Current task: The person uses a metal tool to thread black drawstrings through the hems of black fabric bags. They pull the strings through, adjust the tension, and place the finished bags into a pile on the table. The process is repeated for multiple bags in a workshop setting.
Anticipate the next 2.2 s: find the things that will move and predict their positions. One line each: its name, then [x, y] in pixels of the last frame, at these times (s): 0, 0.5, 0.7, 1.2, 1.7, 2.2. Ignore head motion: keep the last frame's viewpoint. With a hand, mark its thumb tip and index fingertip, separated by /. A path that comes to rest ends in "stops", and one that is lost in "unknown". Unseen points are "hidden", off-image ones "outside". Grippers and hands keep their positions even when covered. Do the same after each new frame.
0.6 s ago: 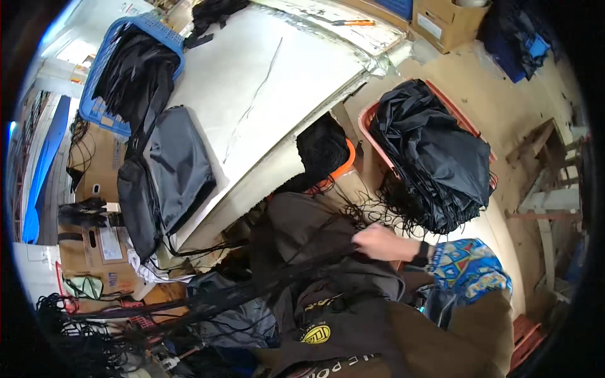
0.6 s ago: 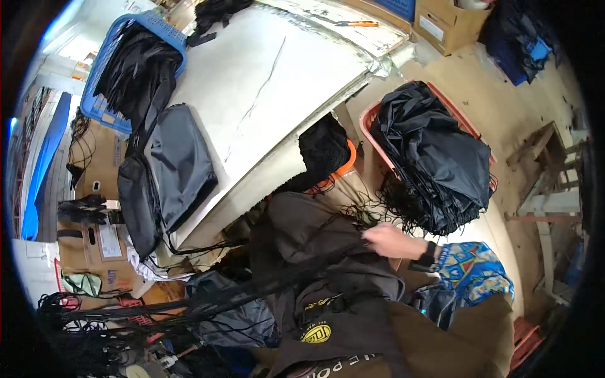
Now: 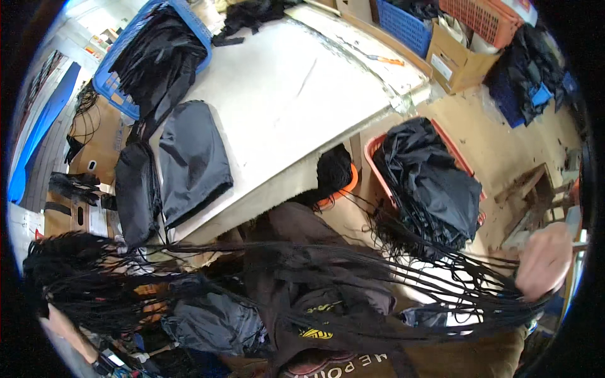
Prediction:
bundle of black drawstrings: [113, 282] [199, 52] [259, 73] [293, 75] [281, 71] [279, 77]
left hand: [155, 274]/[132, 253] [168, 41]/[161, 37] [216, 136]/[212, 137] [324, 207]/[311, 180] [187, 96]/[186, 123] [187, 95]/[201, 103]
right hand: [513, 289]/[511, 277] outside [322, 76]/[334, 76] [325, 170]/[333, 170] [316, 257]/[307, 247] [389, 234]/[391, 246]

